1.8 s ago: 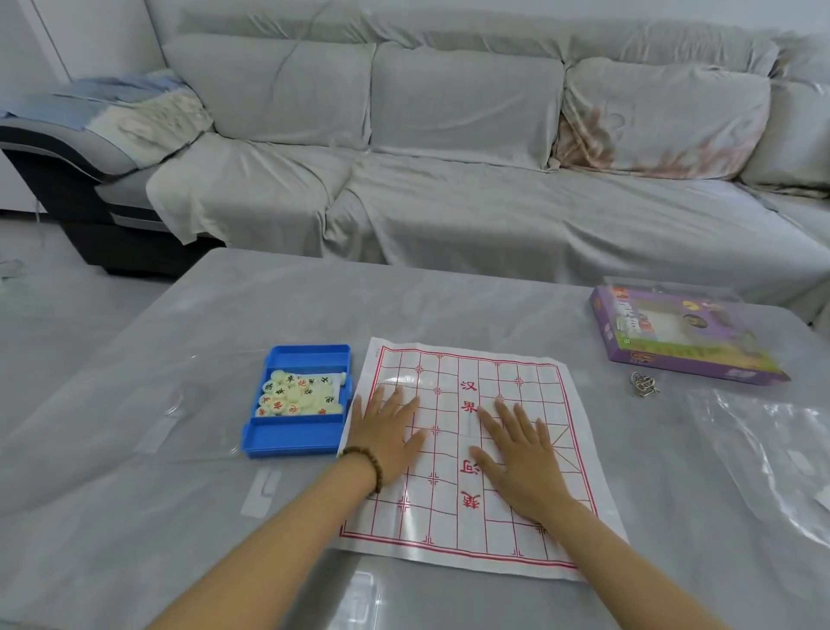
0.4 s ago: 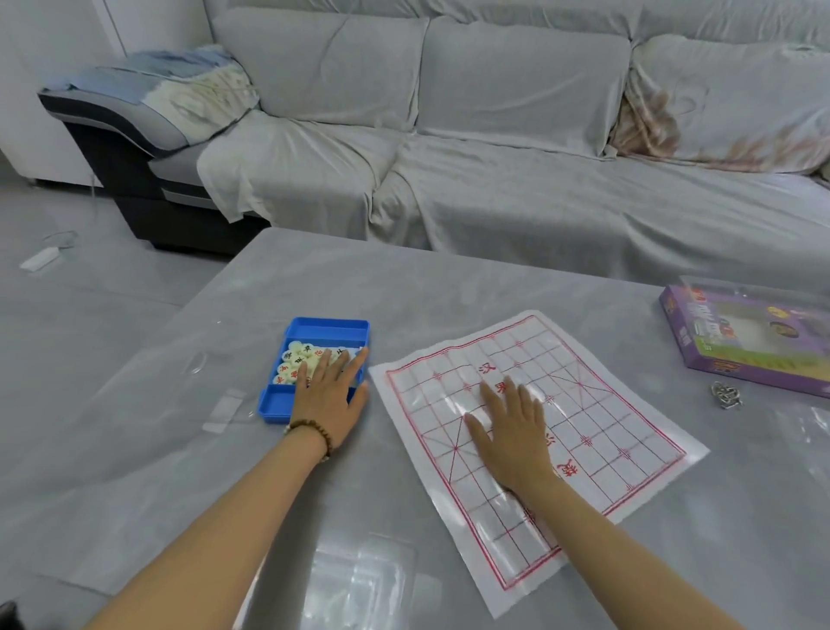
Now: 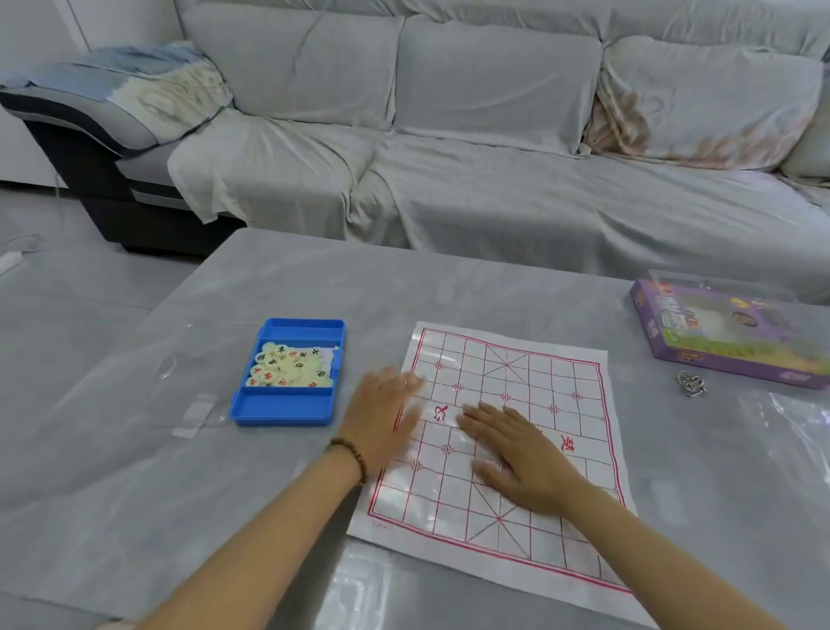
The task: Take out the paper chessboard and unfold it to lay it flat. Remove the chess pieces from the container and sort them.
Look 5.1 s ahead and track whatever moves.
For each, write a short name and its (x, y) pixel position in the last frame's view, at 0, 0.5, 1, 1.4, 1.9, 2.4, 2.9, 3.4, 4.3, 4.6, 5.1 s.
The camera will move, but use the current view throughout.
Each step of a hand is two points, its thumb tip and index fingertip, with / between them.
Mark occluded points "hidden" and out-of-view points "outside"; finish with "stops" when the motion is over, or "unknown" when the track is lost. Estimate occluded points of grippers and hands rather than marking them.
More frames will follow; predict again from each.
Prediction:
paper chessboard with red grid: (503, 435) (490, 424) (483, 414) stops
handful of round cream chess pieces: hidden hidden hidden hidden hidden hidden hidden hidden (273, 360) (245, 413) (252, 471)
left hand: (425, 399)/(424, 368) (436, 424)/(428, 384) (295, 381)/(281, 346) (286, 408)/(276, 370) (289, 430)/(277, 387) (201, 416)/(196, 378) (198, 412)/(201, 377) (190, 415)/(203, 376) (194, 415)/(204, 377) (208, 413)/(205, 380) (214, 411)/(204, 381)
right hand: (472, 458)/(458, 413) (514, 426)/(535, 389) (398, 390)/(400, 360) (324, 383)/(331, 352) (333, 412)/(331, 378) (260, 366)/(291, 347) (250, 362)/(282, 350) (250, 364)/(282, 353) (259, 343)/(276, 368) (222, 401)/(250, 426) (225, 477)/(245, 462)

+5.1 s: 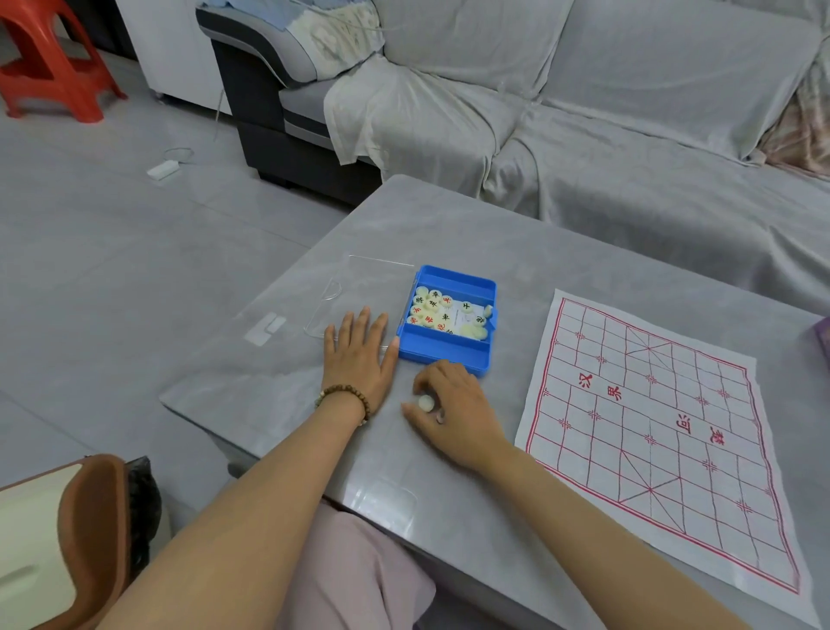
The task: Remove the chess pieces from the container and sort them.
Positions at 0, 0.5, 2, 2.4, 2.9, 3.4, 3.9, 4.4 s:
handful of round cream chess pieces: (427, 403) (445, 407) stops
handful of round cream chess pieces: hidden hidden (450, 308) (473, 388) (468, 394) (458, 388) stops
left hand: (393, 338)/(381, 309) (394, 338)/(380, 309) (397, 338)/(383, 307) (393, 338)/(381, 310) (393, 338)/(380, 309) (414, 322)/(401, 296) (408, 318)/(398, 293) (397, 312)/(384, 291)
right hand: (405, 400)/(418, 393) (432, 431)/(432, 376) (436, 290)/(452, 317) (454, 370)/(472, 392) (474, 425)/(462, 380) (458, 417)/(454, 367) (444, 412)/(439, 364) (431, 289)/(449, 286)

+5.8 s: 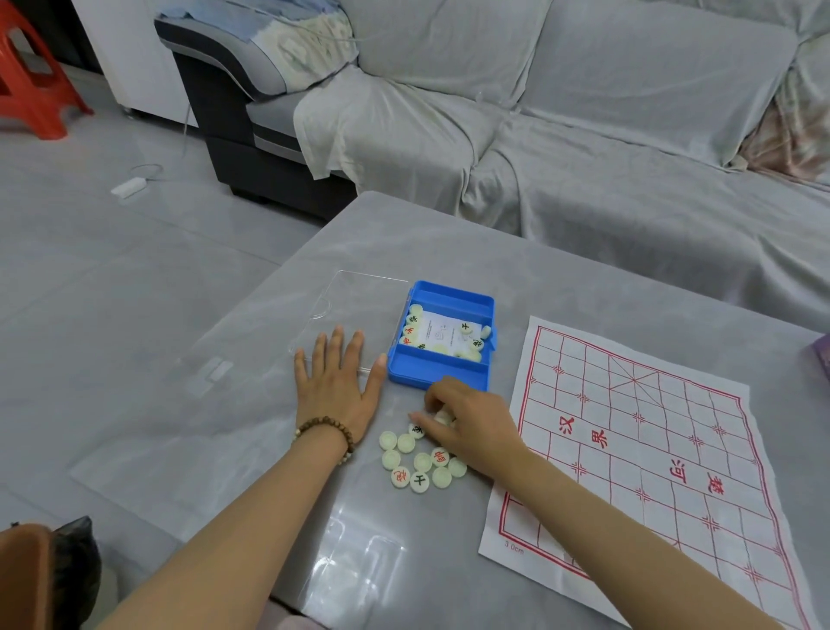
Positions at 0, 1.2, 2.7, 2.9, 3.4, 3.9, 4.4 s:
handful of round cream chess pieces: (442, 414) (387, 448) stops
few round cream chess pieces: hidden hidden (413, 311) (419, 324) (434, 320) (418, 445) (418, 448)
left hand: (380, 358)/(357, 327) (379, 358)/(356, 328) (341, 350)/(334, 319) stops
right hand: (412, 410)/(430, 408) (425, 414)/(417, 368) (403, 308)/(409, 319) (396, 317)/(410, 331) (410, 293)/(434, 335) (406, 408)/(394, 409) (406, 454)/(405, 396)

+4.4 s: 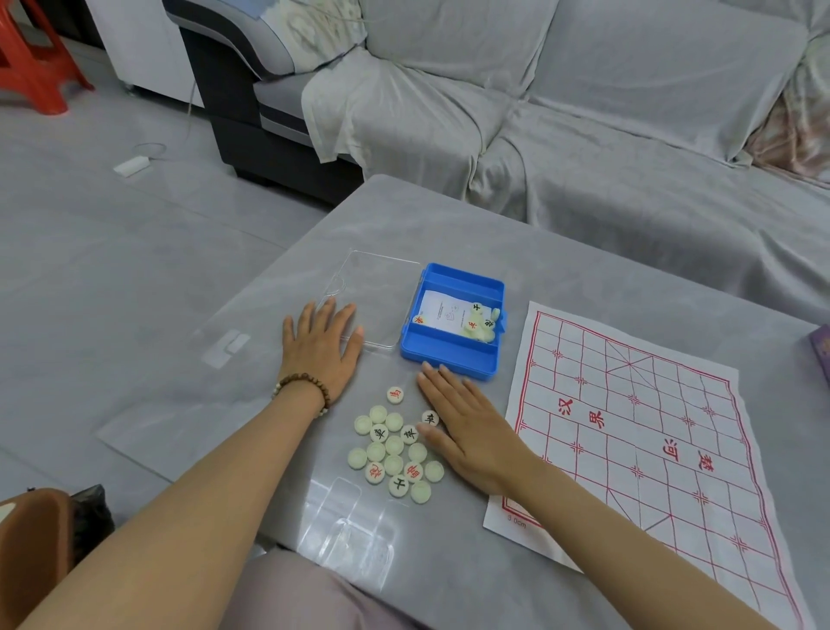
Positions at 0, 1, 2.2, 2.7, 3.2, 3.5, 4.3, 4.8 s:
few round cream chess pieces: (480, 325) (469, 318) (476, 424) (464, 435) stops
round cream chess piece: hidden hidden hidden hidden (435, 325) (437, 325) (387, 387) (386, 384)
round chess piece with red character: hidden hidden hidden hidden (446, 325) (447, 327) (453, 387) (462, 400)
left hand: (356, 328)/(348, 300) (438, 302)/(443, 310) (456, 415)/(464, 375) (438, 381)/(436, 342) (441, 320)/(434, 320) (441, 327)/(437, 317) (393, 380)/(390, 377) (427, 306)/(420, 300)
right hand: (421, 425)/(418, 371) (441, 311)/(468, 327) (488, 417)/(474, 382) (487, 395)/(478, 353) (443, 329)/(440, 315) (445, 332)/(448, 323) (452, 378)/(449, 381) (476, 319)/(473, 319)

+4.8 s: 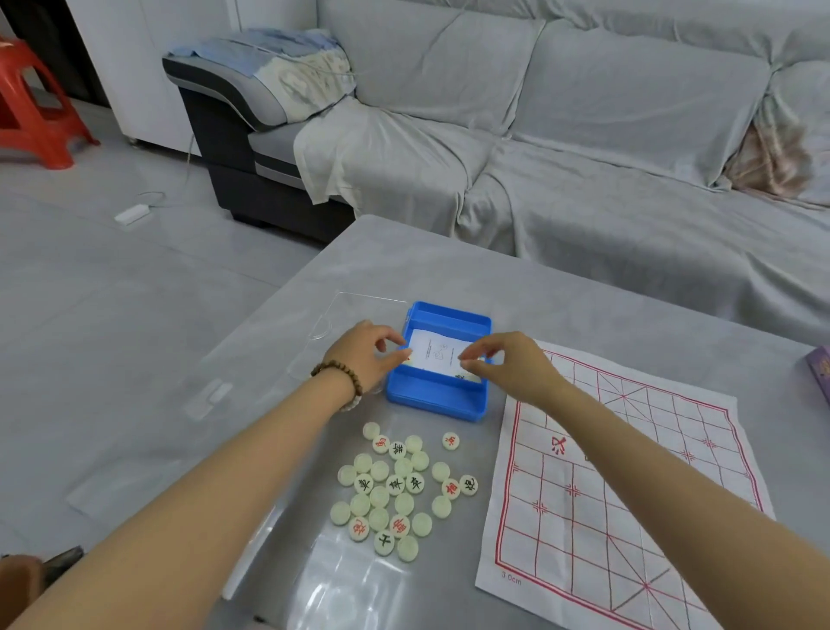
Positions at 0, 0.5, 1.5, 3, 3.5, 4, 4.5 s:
blue plastic case with clear lid: (441, 360) (441, 361) (439, 368) (443, 337) stops
round chess piece with red character: (407, 353) (424, 345) (414, 354) (353, 435) stops
left hand: (411, 347)/(405, 340) (431, 341)/(417, 326) (423, 352)/(415, 349) (386, 369)/(384, 357) (426, 321)/(423, 319) (466, 341)/(456, 335) (467, 338)/(456, 326)
right hand: (461, 358)/(458, 358) (447, 361)/(462, 348) (456, 379)/(454, 374) (443, 366)/(443, 358) (459, 334)/(463, 322) (467, 334)/(469, 324) (466, 326)/(467, 318)

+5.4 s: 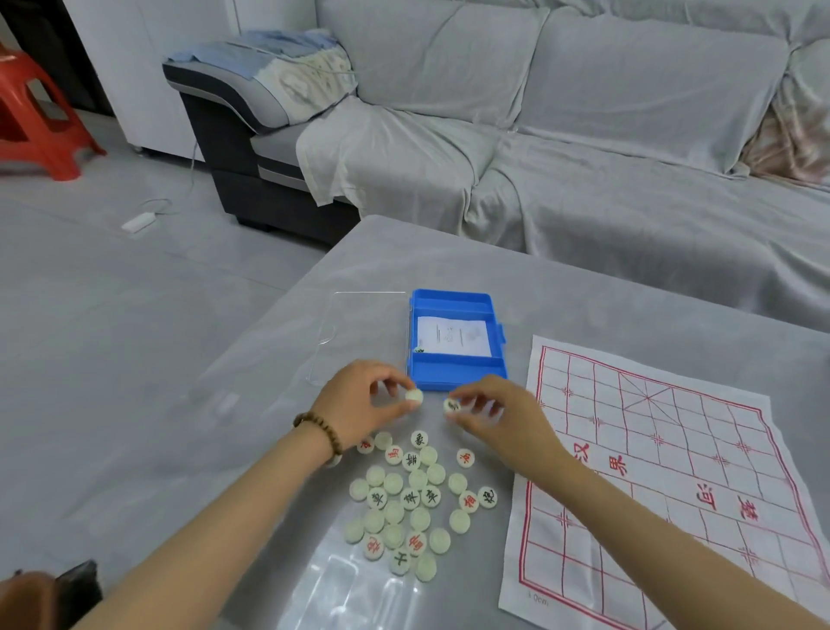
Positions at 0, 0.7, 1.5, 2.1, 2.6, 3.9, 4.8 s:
small white printed paper slip: (454, 336) (454, 336) (454, 336) (441, 333) (431, 328) outside outside
round cream chess piece: (414, 397) (399, 418) (399, 418) (399, 418) (399, 418) (399, 418) hidden
round chess piece with black character: (453, 405) (449, 430) (449, 430) (449, 430) (449, 430) (449, 430) hidden
round chess piece with black character: (419, 348) (423, 342) (440, 384) (430, 416) (430, 416) (430, 416) hidden
left hand: (421, 400)/(415, 388) (374, 348)/(378, 331) (381, 355)/(379, 337) (382, 354)/(381, 335) (381, 355)/(379, 330) (774, 395)/(741, 365) outside
right hand: (448, 413)/(448, 395) (431, 331)/(418, 347) (435, 385)/(440, 383) (438, 333)/(455, 325) (416, 340)/(444, 318) (821, 414)/(790, 402) outside

